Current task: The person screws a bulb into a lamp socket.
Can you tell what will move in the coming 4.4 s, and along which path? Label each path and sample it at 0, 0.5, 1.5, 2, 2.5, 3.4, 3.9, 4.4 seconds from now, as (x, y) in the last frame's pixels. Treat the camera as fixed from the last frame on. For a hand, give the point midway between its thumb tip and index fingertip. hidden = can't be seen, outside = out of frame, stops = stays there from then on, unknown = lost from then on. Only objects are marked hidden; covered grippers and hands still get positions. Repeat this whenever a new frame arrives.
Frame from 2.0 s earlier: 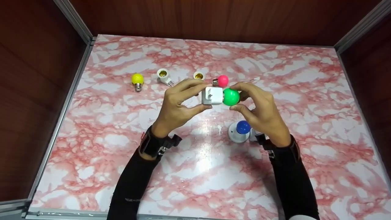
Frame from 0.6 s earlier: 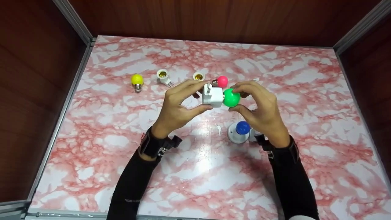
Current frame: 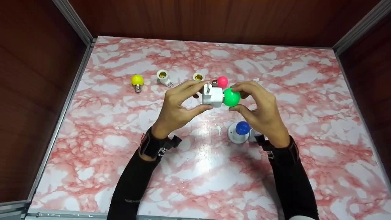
green light bulb: (231, 97) (231, 97) (232, 92) (230, 92) (227, 98) (223, 115) (222, 122) (222, 125)
white square plug-in lamp socket: (213, 97) (211, 95) (212, 91) (210, 93) (210, 98) (212, 118) (213, 125) (217, 130)
left hand: (213, 93) (211, 90) (213, 91) (213, 92) (212, 97) (213, 118) (214, 126) (216, 130)
right hand: (235, 96) (234, 95) (237, 91) (235, 92) (232, 97) (225, 114) (224, 121) (225, 125)

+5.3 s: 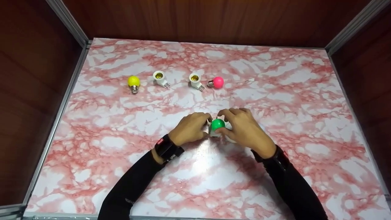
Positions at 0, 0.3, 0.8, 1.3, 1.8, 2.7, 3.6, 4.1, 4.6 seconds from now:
yellow light bulb: (134, 82) (134, 82) (134, 82) (134, 82) (134, 82) (135, 80) (139, 79) (141, 78) (141, 77)
left hand: (212, 128) (209, 124) (197, 115) (176, 94) (152, 79) (141, 77) (145, 76) (148, 75) (149, 74)
right hand: (220, 122) (223, 118) (223, 111) (229, 99) (228, 83) (220, 80) (212, 78) (205, 78) (197, 79)

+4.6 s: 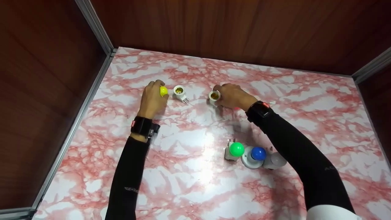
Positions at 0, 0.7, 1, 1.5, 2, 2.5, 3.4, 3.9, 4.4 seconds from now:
yellow light bulb: (162, 91) (173, 88) (182, 90) (204, 100) (218, 110) (226, 114) (238, 123) (235, 114) (235, 115)
white round plug-in lamp socket: (215, 97) (227, 92) (241, 98) (259, 113) (261, 118) (250, 120) (248, 123) (251, 116) (252, 117)
left hand: (170, 88) (181, 84) (190, 84) (211, 96) (226, 105) (233, 108) (243, 118) (238, 109) (237, 109)
right hand: (217, 97) (228, 93) (241, 97) (257, 111) (258, 115) (249, 119) (246, 119) (252, 113) (253, 115)

